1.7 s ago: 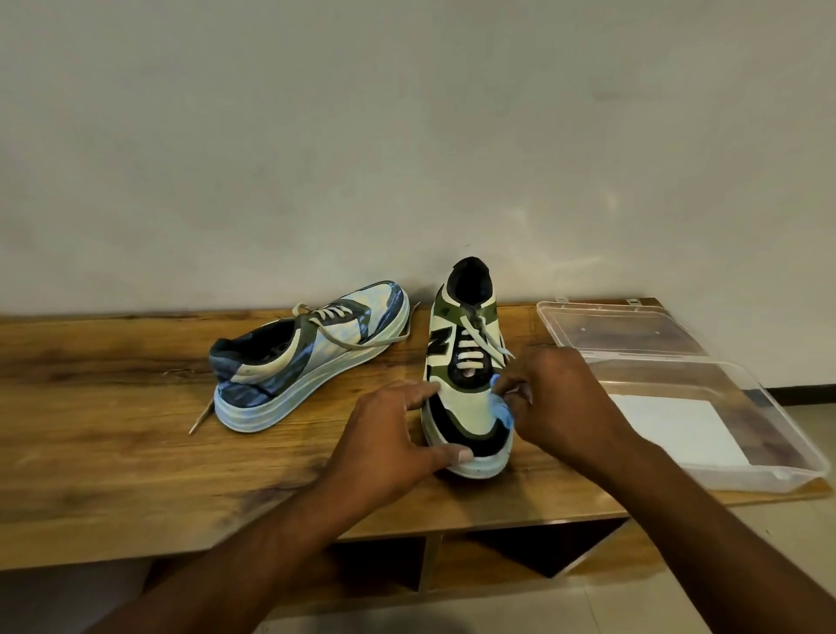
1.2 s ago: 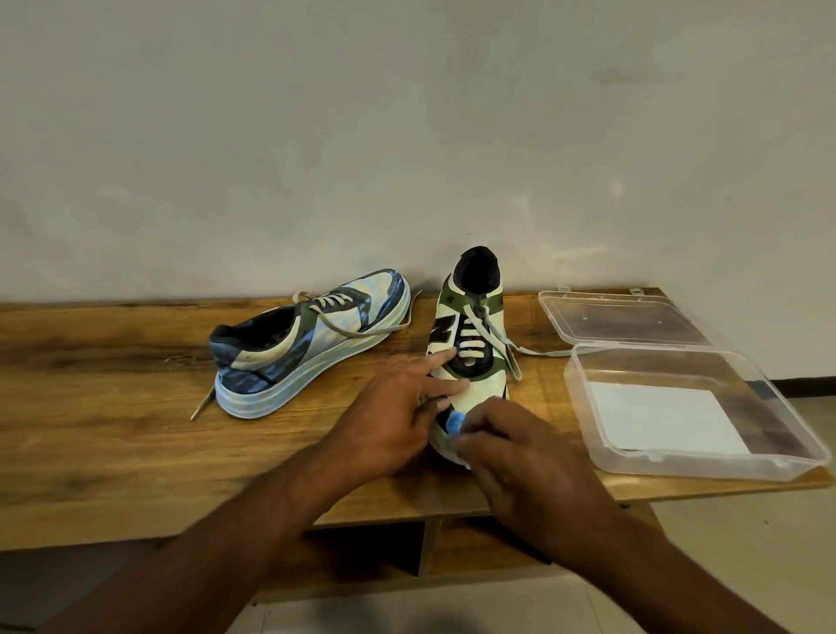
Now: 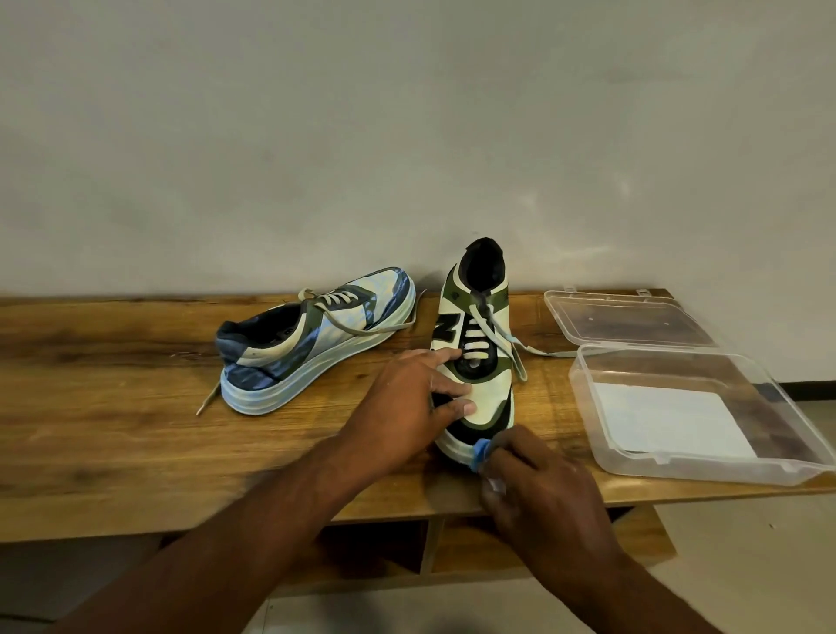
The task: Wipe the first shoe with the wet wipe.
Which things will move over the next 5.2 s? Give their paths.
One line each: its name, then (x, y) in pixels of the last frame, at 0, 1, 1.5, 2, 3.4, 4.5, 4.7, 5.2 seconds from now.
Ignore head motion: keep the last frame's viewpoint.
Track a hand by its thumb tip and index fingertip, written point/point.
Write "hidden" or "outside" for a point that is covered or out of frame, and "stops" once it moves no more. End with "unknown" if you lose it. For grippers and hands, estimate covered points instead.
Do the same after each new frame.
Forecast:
green, white and black sneaker: (475, 350) (479, 352) (470, 344) (439, 328) (447, 345) stops
blue wet wipe: (482, 455) (491, 429) (493, 399) (402, 397) (398, 392) (369, 405) (411, 364) (390, 389)
left hand: (472, 402)/(474, 381) (498, 434)/(455, 363) (468, 420)/(423, 367) (401, 377)/(407, 380) (387, 433)/(392, 398) (395, 448)/(395, 397) (404, 432)/(397, 391) (395, 436)/(397, 392)
right hand: (480, 505)/(474, 482) (487, 451)/(487, 432) (493, 409)/(497, 374) (423, 427)/(401, 401) (423, 432)/(392, 395) (397, 430)/(369, 401) (438, 385)/(411, 361) (415, 411)/(390, 387)

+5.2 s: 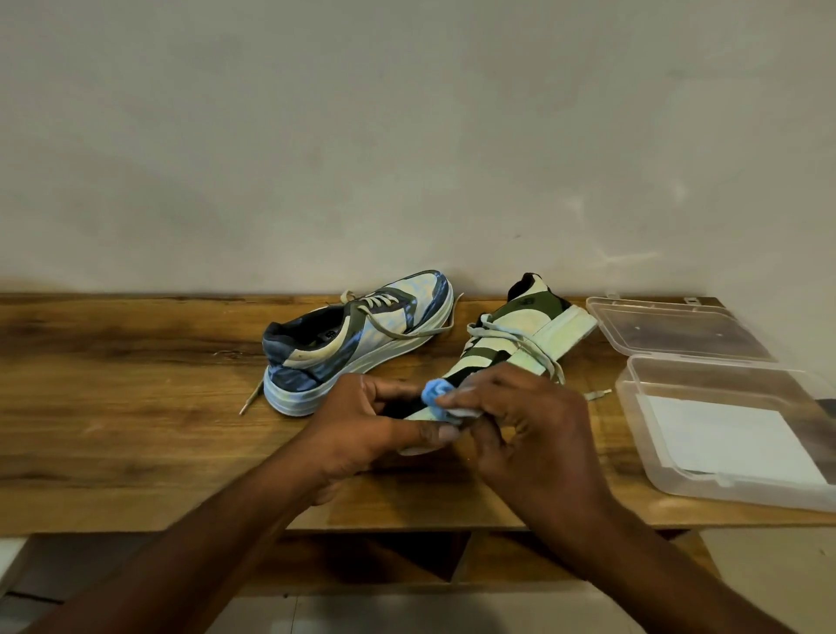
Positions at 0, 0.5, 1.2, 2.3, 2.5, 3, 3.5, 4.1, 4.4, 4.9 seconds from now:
green, white and black sneaker: (503, 356) (507, 354) (498, 360) (516, 368) (517, 367) (521, 368) (514, 366) (514, 364) (493, 374) (446, 396)
blue wet wipe: (440, 397) (427, 409) (489, 361) (541, 356) (568, 347) (593, 335) (552, 341) (592, 332) (566, 340) (541, 368)
left hand: (445, 447)/(443, 400) (439, 450)/(440, 404) (452, 430)/(436, 368) (484, 395)/(492, 360) (486, 394)/(493, 360) (482, 394)/(490, 362) (479, 398)/(487, 364) (486, 402)/(490, 371) (467, 408)/(461, 376) (486, 405)/(463, 360)
right hand: (464, 421)/(441, 396) (450, 432)/(431, 403) (504, 387)/(487, 356) (544, 407)/(536, 366) (564, 398)/(558, 356) (595, 383)/(593, 343) (567, 394)/(556, 354) (585, 355)/(593, 324) (569, 354)/(565, 320) (535, 408)/(534, 364)

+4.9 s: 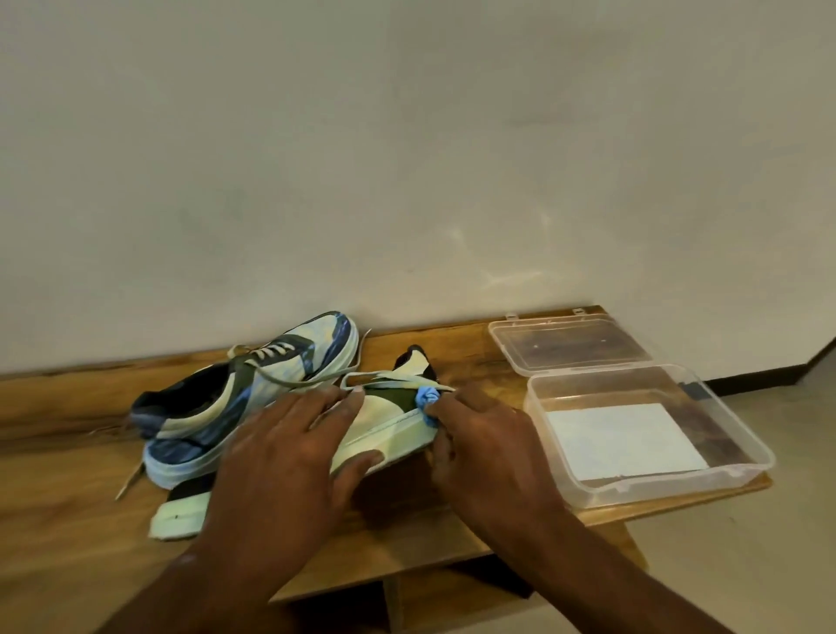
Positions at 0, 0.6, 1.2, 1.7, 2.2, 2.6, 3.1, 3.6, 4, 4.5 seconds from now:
green, white and black sneaker: (333, 444) (336, 438) (330, 443) (324, 442) (326, 441) (324, 438) (318, 439) (318, 441) (326, 442) (372, 480)
blue wet wipe: (427, 400) (451, 390) (414, 402) (338, 447) (410, 388) (406, 381) (416, 388) (388, 416) (475, 424) hidden
left hand: (373, 448)/(351, 403) (368, 453)/(351, 402) (369, 463)/(350, 407) (344, 474)/(358, 404) (356, 477)/(348, 412) (354, 474)/(343, 411) (351, 465)/(340, 401) (355, 463)/(348, 399) (362, 467)/(354, 402) (388, 519)/(400, 453)
right hand: (426, 441)/(421, 397) (459, 411)/(452, 384) (429, 441)/(420, 405) (375, 480)/(346, 439) (423, 394)/(414, 371) (418, 398)/(408, 378) (430, 404)/(417, 388) (405, 456)/(391, 416) (476, 418)/(463, 397) (507, 468)/(505, 455)

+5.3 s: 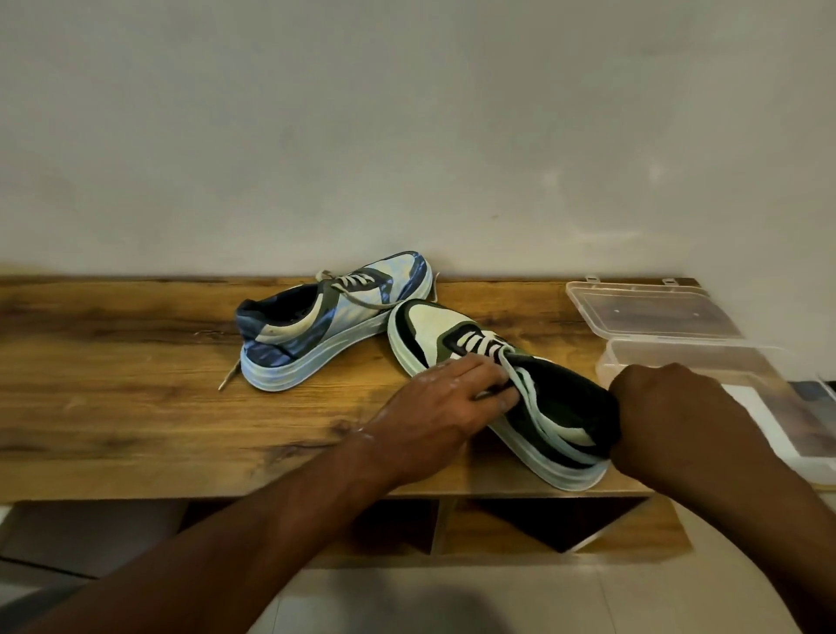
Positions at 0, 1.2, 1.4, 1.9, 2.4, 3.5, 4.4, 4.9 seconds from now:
green, white and black sneaker: (499, 390) (499, 347) (500, 346) (497, 345) (503, 341) (509, 345) (484, 359) (458, 364)
blue wet wipe: hidden (531, 411) (527, 415) (511, 426) (479, 429) (524, 392) (454, 392) (476, 330)
left hand: (474, 406)/(512, 385) (451, 419)/(459, 383) (420, 388)/(435, 352) (496, 413)/(479, 348) (515, 373)/(479, 349) (509, 382)/(483, 346) (441, 406)/(434, 367) (423, 422)/(429, 367)
right hand: (604, 435)/(631, 417) (537, 411)/(540, 395) (532, 413)/(535, 401) (505, 431)/(519, 415) (479, 454)/(481, 437) (523, 407)/(527, 394) (470, 397)/(461, 377) (484, 343)/(482, 320)

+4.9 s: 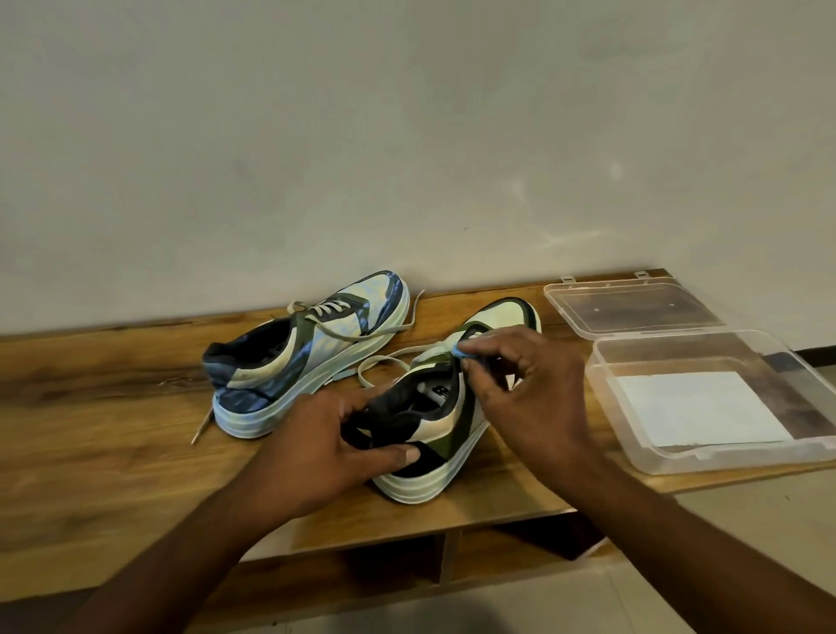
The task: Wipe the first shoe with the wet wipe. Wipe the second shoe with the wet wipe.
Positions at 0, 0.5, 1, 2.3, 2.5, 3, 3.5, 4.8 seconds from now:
green, white and black sneaker: (448, 392) (447, 391) (446, 392) (511, 359) stops
blue and white sneaker: (306, 352) (306, 352) (306, 352) (306, 352) (306, 352) (314, 345) (303, 358) (311, 407)
blue wet wipe: (461, 350) (454, 354) (487, 359) (551, 291) (534, 287) (433, 326) (403, 363) (305, 405)
left hand: (417, 456)/(416, 395) (417, 457)/(417, 399) (418, 453)/(415, 392) (544, 418)/(508, 379) (536, 424)/(487, 370) (334, 344)/(301, 305) (278, 386)/(269, 364) (277, 463)/(206, 377)
right hand: (471, 363)/(466, 339) (463, 390)/(451, 364) (482, 393)/(473, 372) (555, 308)/(564, 291) (539, 306)/(547, 292) (437, 353)/(441, 331) (396, 393)/(402, 365) (298, 424)/(291, 390)

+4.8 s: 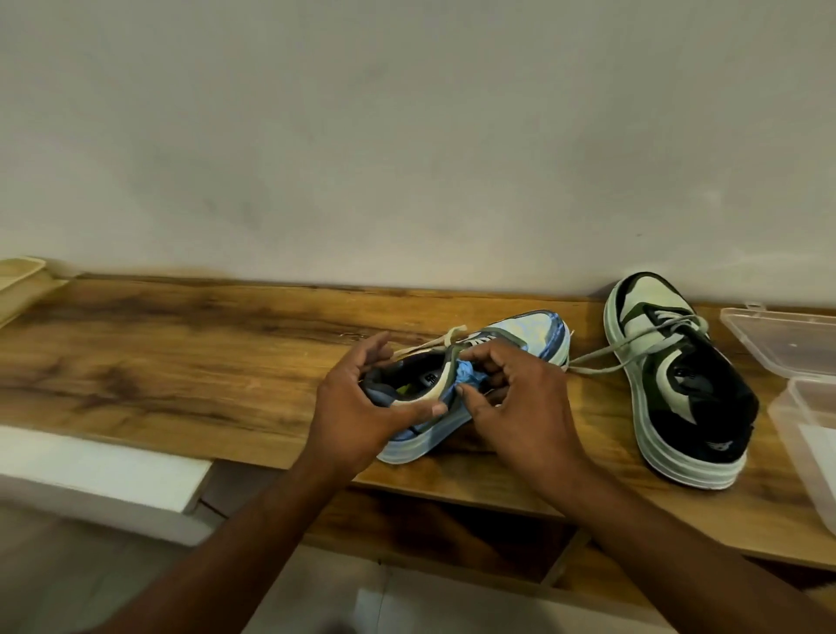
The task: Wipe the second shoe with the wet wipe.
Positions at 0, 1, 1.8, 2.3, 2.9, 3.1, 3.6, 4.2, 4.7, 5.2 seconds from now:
blue and white sneaker: (464, 379) (465, 361) (465, 355) (468, 358) (434, 368) (423, 376) (418, 382) stops
blue wet wipe: (468, 374) (463, 349) (449, 352) (553, 329) (556, 345) (529, 355) (475, 388) (487, 380) (474, 375) (471, 384)
left hand: (443, 415)/(390, 334) (439, 365)/(420, 366) (430, 404)/(389, 318) (495, 430)/(502, 346) (496, 404)/(458, 352) (471, 413)/(451, 356) (468, 394)/(454, 352) (463, 388)/(455, 349) stops
right hand: (459, 388)/(460, 358) (469, 366)/(465, 329) (469, 359)/(456, 338) (572, 328)/(561, 314) (577, 347)/(562, 329) (541, 362)/(528, 343) (483, 412)/(472, 377) (498, 398)/(493, 376) (481, 391)/(478, 373) (486, 395)/(478, 387)

